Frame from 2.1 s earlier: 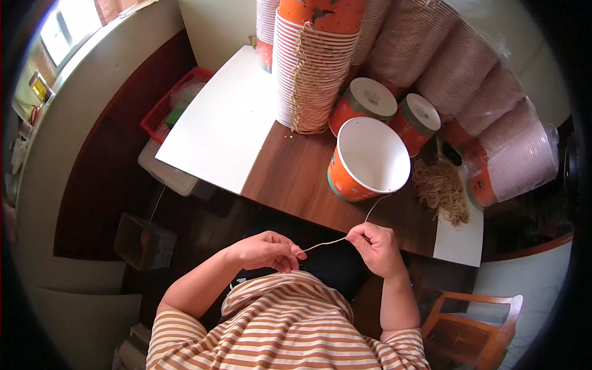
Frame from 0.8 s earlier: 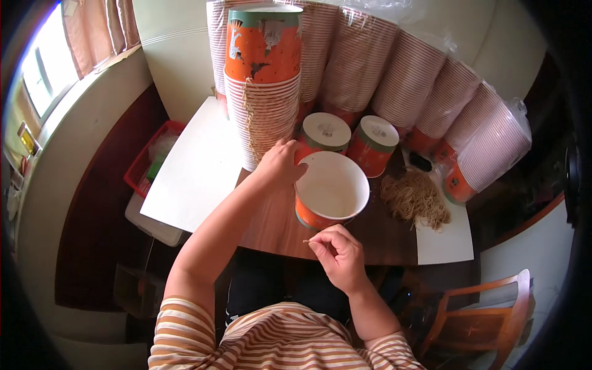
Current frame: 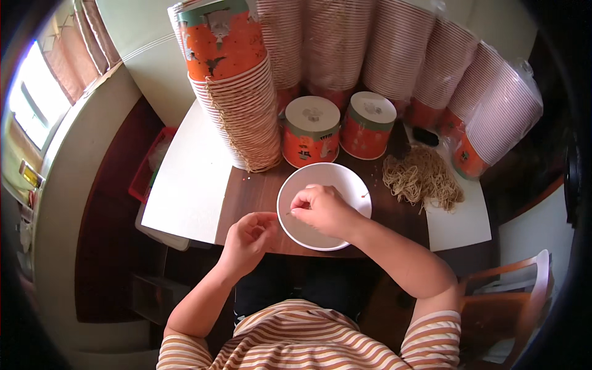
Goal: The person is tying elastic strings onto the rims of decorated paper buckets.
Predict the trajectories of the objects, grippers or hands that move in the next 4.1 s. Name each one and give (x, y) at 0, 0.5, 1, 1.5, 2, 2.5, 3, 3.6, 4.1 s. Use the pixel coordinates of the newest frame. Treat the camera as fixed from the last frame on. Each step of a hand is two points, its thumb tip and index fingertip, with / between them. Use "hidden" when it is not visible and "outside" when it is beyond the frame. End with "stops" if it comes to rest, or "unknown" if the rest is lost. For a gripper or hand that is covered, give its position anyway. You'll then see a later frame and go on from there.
orange decorated paper bucket: (325, 206) (323, 208) (323, 209) (325, 209) (323, 205) (323, 208) (319, 210) (320, 214) (302, 203)
beige elastic string: (290, 214) (286, 213) (284, 213) (279, 229) (305, 239) (288, 234) (286, 242) (316, 229) (288, 245)
left hand: (275, 228)/(276, 219) (273, 223)/(273, 216) (275, 223)/(274, 216) (275, 230)/(274, 230) (272, 251)/(275, 252) (288, 246)/(289, 244) (281, 248)/(282, 246) (278, 257)/(276, 254) (282, 257)/(278, 254)
right hand: (295, 212)/(297, 210) (290, 211)/(291, 209) (288, 212)/(290, 211) (284, 237)/(287, 219) (314, 252)/(310, 237) (288, 233)/(280, 226) (298, 245)/(292, 239) (297, 265)/(298, 262) (298, 254)/(298, 249)

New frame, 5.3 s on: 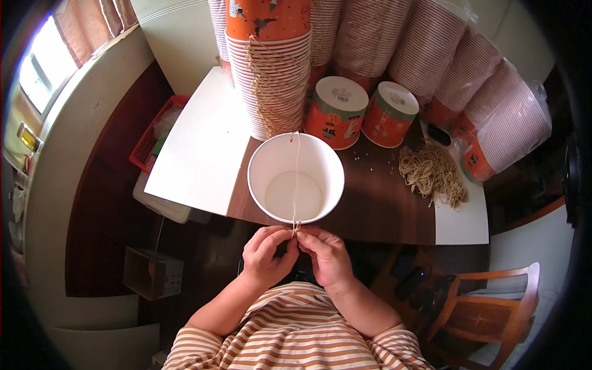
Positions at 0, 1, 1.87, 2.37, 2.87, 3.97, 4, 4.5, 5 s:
orange decorated paper bucket: (296, 179) (295, 179) (276, 178) (275, 181) (275, 181) (275, 183) stops
beige elastic string: (296, 196) (295, 198) (278, 195) (276, 196) (273, 196) (255, 204) stops
left hand: (292, 239)/(290, 233) (283, 238)/(283, 238) (288, 245)/(285, 243) (278, 246)/(276, 246) (286, 241)/(280, 245) (282, 242)/(283, 234) (282, 242)/(282, 234) (280, 246)/(283, 242) (280, 249)/(283, 246)
right hand: (302, 233)/(295, 228) (301, 228)/(297, 228) (294, 241)/(294, 238) (291, 233)/(286, 233) (294, 232)/(288, 234) (292, 234)/(288, 229) (291, 234)/(288, 229) (289, 234)/(286, 231) (287, 235)/(283, 233)

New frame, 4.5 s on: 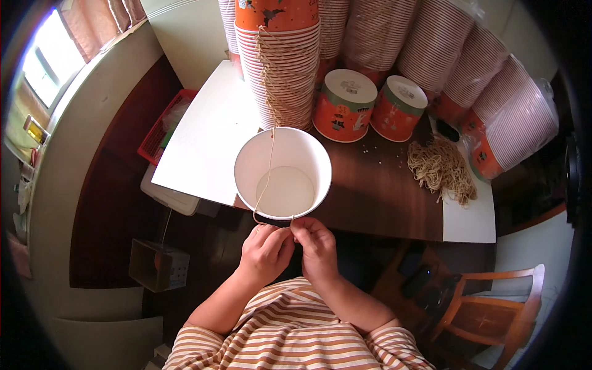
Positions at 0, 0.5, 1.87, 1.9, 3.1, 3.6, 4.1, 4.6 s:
orange decorated paper bucket: (283, 175) (284, 177) (284, 169) (287, 169) (320, 176) (332, 181) (328, 171) (344, 188)
beige elastic string: (263, 192) (263, 194) (268, 183) (268, 183) (330, 232) (338, 189) (349, 163) (402, 174)
left hand: (286, 237)/(290, 232) (286, 240)/(290, 236) (250, 176)/(236, 159) (251, 173)/(242, 159) (327, 248)/(330, 237) (307, 185)/(304, 178) (320, 185)/(316, 178) (269, 200)/(277, 191)
right hand: (296, 225)/(293, 222) (294, 226)/(290, 224) (339, 200)/(333, 193) (340, 197)/(334, 190) (348, 226)/(357, 224) (342, 233)/(353, 223) (352, 219)/(360, 216) (379, 205)/(368, 185)

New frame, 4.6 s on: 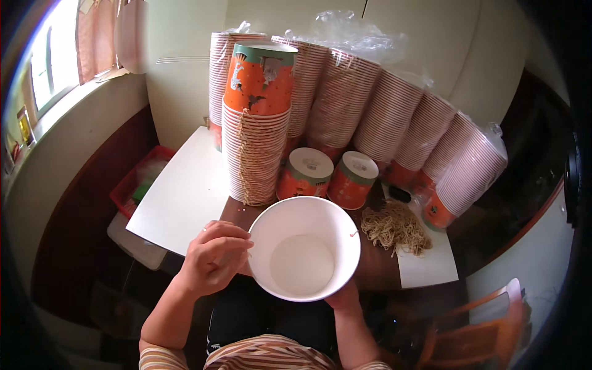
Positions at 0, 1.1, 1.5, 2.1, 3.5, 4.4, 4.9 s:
orange decorated paper bucket: (303, 249) (305, 249) (371, 160) (271, 46) (257, 75) stops
beige elastic string: (354, 233) (336, 217) (309, 165) (256, 72) (240, 106) stops
orange decorated paper bucket: (305, 173) (305, 173) (305, 173) (305, 173) (305, 173) (308, 182) (302, 228)
left hand: (242, 253)/(250, 245) (254, 262)/(260, 254) (242, 242)/(250, 214) (218, 246)/(223, 236) (228, 256)/(233, 246) (256, 271)/(259, 266) (278, 245)/(266, 227)
right hand: (336, 261)/(324, 246) (333, 267)/(320, 257) (388, 199)/(395, 184) (311, 31)/(310, 25) (271, 51)/(272, 44) (319, 189)/(326, 181) (340, 245)/(331, 242)

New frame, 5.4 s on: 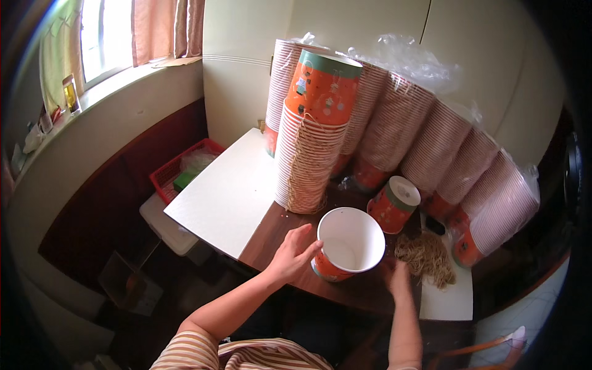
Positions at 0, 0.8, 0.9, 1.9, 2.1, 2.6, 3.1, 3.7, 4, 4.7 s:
beige elastic string: hidden hidden hidden (427, 228) (404, 257) (374, 285) (338, 324) (320, 310) (320, 316) (319, 318)
left hand: (320, 243)/(308, 226) (303, 256)/(302, 248) (302, 256)/(301, 248) (296, 260)/(299, 256) (330, 279)/(334, 272) (325, 292)/(328, 300) (305, 300)/(302, 310) (312, 300)/(316, 314) (316, 309)/(316, 315) (311, 320)/(317, 315)
right hand: (384, 264)/(384, 260) (411, 244)/(414, 244) (412, 241)/(416, 242) (447, 215)/(443, 220) (422, 244)/(418, 249) (422, 272)/(417, 282) (372, 334)/(376, 326) (323, 311)/(323, 306) (322, 312)/(323, 307) (326, 318)/(326, 313)

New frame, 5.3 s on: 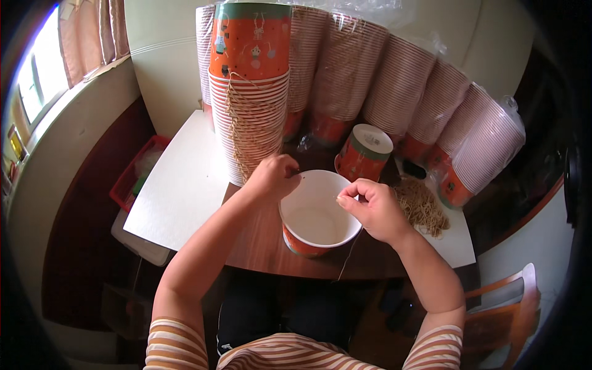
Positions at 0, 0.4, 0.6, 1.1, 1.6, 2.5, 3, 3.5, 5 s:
orange decorated paper bucket: (319, 213) (323, 232) (321, 234) (322, 235) (323, 234) (324, 232) (318, 222) (315, 221) (277, 216)
beige elastic string: (351, 252) (304, 217) (298, 214) (290, 212) (288, 211) (295, 267) (291, 262) (298, 257) (286, 266)
left hand: (293, 175)/(292, 164) (283, 219)/(284, 217) (276, 214)/(280, 213) (276, 214)/(281, 209) (278, 214)/(284, 206) (269, 257)/(273, 262) (282, 281)/(282, 276) (284, 274)/(296, 256) (281, 273)/(282, 272)
right hand: (340, 200)/(341, 201) (307, 214)/(310, 213) (300, 213)/(303, 213) (297, 211)/(300, 211) (295, 211)/(296, 211) (300, 304)/(294, 299) (289, 277)/(292, 273) (292, 278)/(294, 275) (291, 266)/(284, 263)

